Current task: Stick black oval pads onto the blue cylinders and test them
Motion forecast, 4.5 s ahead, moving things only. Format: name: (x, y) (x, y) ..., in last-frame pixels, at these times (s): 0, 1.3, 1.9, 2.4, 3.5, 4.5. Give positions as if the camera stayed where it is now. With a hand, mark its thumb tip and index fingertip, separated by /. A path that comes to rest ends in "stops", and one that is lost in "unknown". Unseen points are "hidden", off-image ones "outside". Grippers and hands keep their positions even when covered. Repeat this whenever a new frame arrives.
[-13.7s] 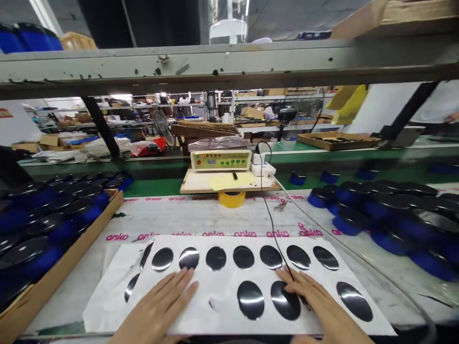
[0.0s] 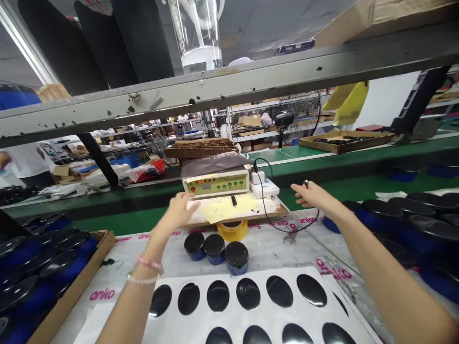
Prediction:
black charging cable: (281, 229) (265, 233) stops
left hand: (199, 207)/(197, 199) (187, 211)/(185, 216) (186, 208)/(184, 213) (187, 210)/(184, 214) (234, 235)/(228, 233) (232, 240)/(227, 237)
right hand: (289, 189)/(293, 193) (270, 199)/(271, 203) (271, 194)/(272, 197) (270, 196)/(271, 200) (269, 195)/(268, 197) (267, 199)/(267, 202)

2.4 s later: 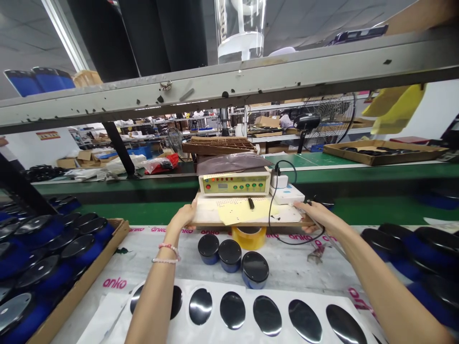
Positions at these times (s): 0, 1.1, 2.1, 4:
black charging cable: (283, 241) (283, 241) (282, 244) (279, 227)
left hand: (200, 208)/(197, 211) (252, 242)/(245, 238) (250, 247)/(244, 243) (260, 225)/(250, 224)
right hand: (293, 205)/(293, 208) (292, 203)/(290, 205) (289, 207)/(288, 210) (308, 202)/(307, 200)

